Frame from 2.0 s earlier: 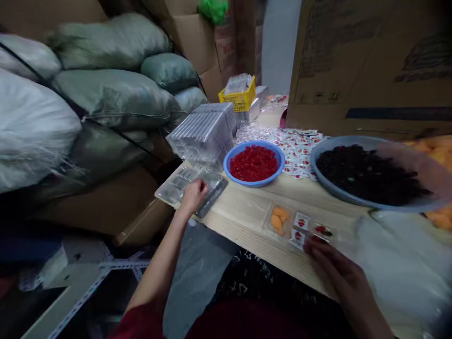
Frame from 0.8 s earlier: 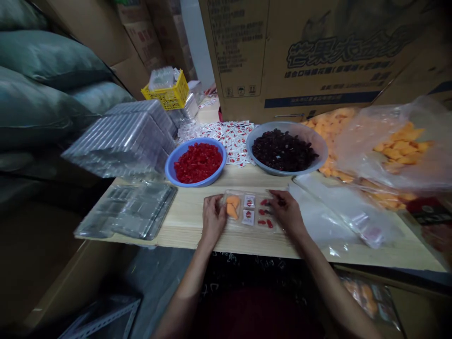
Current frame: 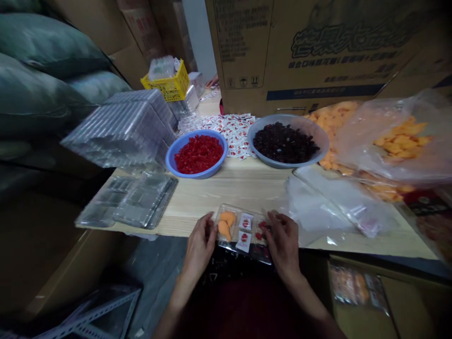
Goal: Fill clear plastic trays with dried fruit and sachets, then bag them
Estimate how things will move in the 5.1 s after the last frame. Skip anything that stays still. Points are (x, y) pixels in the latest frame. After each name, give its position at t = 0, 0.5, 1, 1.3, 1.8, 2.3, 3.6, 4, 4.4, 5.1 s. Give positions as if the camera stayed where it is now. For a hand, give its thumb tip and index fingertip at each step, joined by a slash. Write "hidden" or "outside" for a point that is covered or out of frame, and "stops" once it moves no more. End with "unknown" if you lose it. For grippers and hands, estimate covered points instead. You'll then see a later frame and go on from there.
clear plastic compartment tray: (244, 233) (257, 237) (270, 242) (271, 239) (263, 237) (231, 216) (241, 211) (254, 209) (261, 205) (259, 201)
clear plastic tray lid: (244, 232) (256, 237) (267, 240) (269, 238) (259, 236) (229, 215) (240, 211) (252, 208) (259, 205) (258, 201)
clear plastic bag: hidden hidden hidden hidden (324, 209) (315, 207) (309, 207) (311, 208) (311, 205) (309, 204)
left hand: (216, 228)/(214, 215) (228, 235)/(228, 227) (238, 240)/(230, 221) (244, 233)/(243, 222) (243, 241)/(241, 231) (219, 229)/(217, 212) (230, 222)/(228, 207) (240, 217)/(238, 202) (250, 211)/(248, 199) (248, 208)/(245, 196)
right hand: (270, 229)/(270, 215) (278, 250)/(277, 251) (299, 256)/(293, 250) (300, 255)/(294, 247) (298, 241)/(292, 233) (296, 220)/(293, 219) (293, 201)/(300, 214) (290, 207)/(294, 213) (284, 205)/(294, 212) (285, 204)/(285, 204)

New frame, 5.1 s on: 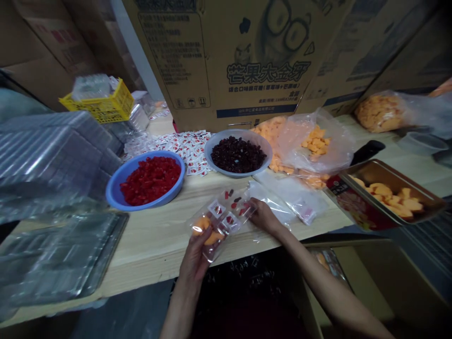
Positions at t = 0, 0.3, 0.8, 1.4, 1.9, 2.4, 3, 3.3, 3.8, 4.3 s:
clear plastic compartment tray: (222, 218) (220, 220) (231, 229) (234, 224) (241, 223) (245, 222) (245, 215) (246, 215) (239, 237) (247, 222)
clear plastic tray lid: (222, 217) (220, 219) (231, 228) (234, 223) (241, 222) (245, 221) (245, 214) (246, 214) (239, 236) (247, 221)
clear plastic bag: (267, 207) (268, 205) (264, 208) (263, 206) (264, 204) (267, 202) (266, 200) (261, 202) (253, 215) (258, 213)
left hand: (213, 228)/(209, 216) (213, 231)/(209, 220) (227, 241)/(220, 226) (230, 232)/(227, 215) (235, 229)/(232, 221) (235, 228)/(232, 219) (238, 220)/(234, 211) (240, 221)/(238, 214) (234, 243)/(231, 231) (240, 229)/(237, 222)
right hand: (248, 213)/(249, 213) (254, 206)/(256, 208) (253, 205)/(255, 207) (255, 200)/(257, 203) (266, 209)/(264, 213) (270, 215)/(271, 221) (261, 212)/(264, 211) (261, 207)/(261, 212) (241, 213)/(243, 220) (265, 222)/(268, 215)

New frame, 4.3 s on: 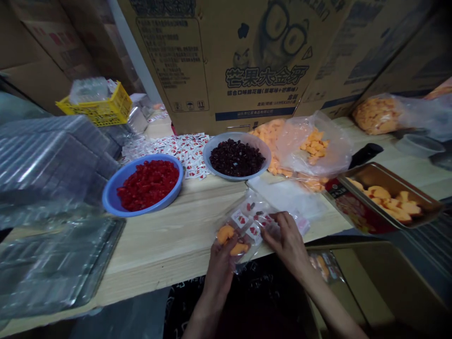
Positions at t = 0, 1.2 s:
clear plastic compartment tray: (246, 227) (255, 231)
clear plastic tray lid: (246, 226) (255, 230)
left hand: (238, 234)/(236, 227) (243, 258)/(246, 245)
right hand: (265, 227)/(267, 220) (252, 234)/(251, 241)

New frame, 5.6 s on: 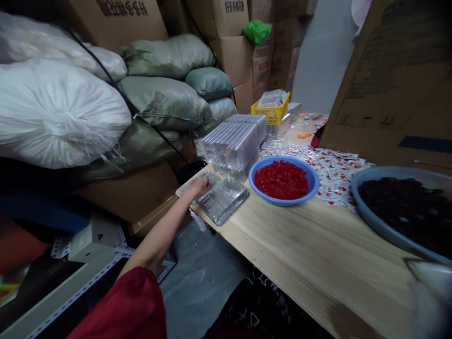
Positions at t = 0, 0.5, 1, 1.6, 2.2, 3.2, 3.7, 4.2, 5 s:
clear plastic compartment tray: (198, 183) (200, 181) (208, 194) (315, 263) (332, 267) stops
small dark fruit piece: hidden hidden hidden hidden (417, 218) (391, 252) (375, 273) stops
small dark fruit piece: hidden hidden hidden hidden hidden hidden hidden outside (371, 290)
left hand: (212, 185)/(211, 181) (192, 180)/(194, 181) (206, 201)/(208, 205) (307, 202)/(310, 202) (290, 188)/(291, 189) (366, 271)/(366, 275) (273, 186)/(271, 179) (270, 185)/(268, 184) (364, 275)/(365, 275)

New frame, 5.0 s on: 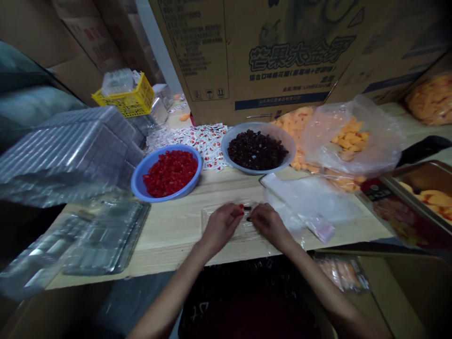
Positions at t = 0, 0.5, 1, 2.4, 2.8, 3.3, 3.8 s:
pair of red fruit pieces: hidden hidden (174, 176) (251, 227) stops
white and red sachet: hidden hidden hidden hidden (225, 186) (229, 207) (232, 209)
white and red sachet: hidden hidden hidden hidden (225, 189) (229, 207) (233, 226)
left hand: (240, 215)/(241, 214) (179, 179)/(182, 173) (176, 177)/(176, 178) (223, 174)/(220, 167) (224, 187)/(226, 189) (227, 211)/(234, 206) (229, 210)/(231, 206)
right hand: (252, 218)/(251, 222) (258, 236)/(253, 227) (261, 244)/(254, 237) (256, 225)/(248, 222) (249, 209)/(247, 199) (248, 224)/(246, 227) (238, 227)/(230, 227)

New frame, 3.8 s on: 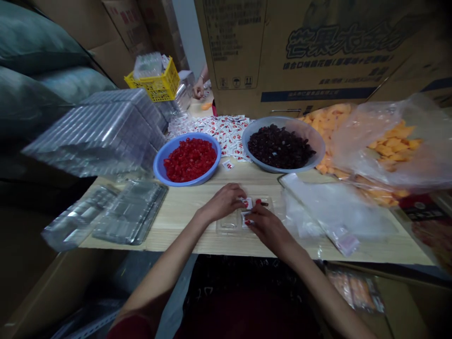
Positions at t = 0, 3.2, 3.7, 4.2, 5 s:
orange mango-shaped piece: hidden (416, 146) (229, 207) (226, 206) (228, 210)
left hand: (245, 204)/(247, 201) (208, 192)/(204, 186) (229, 204)/(226, 200) (217, 205)/(223, 203) (226, 211)/(227, 207)
right hand: (252, 222)/(243, 221) (397, 144)/(401, 157) (236, 207)/(226, 199) (269, 215)/(263, 205) (254, 231)/(245, 226)

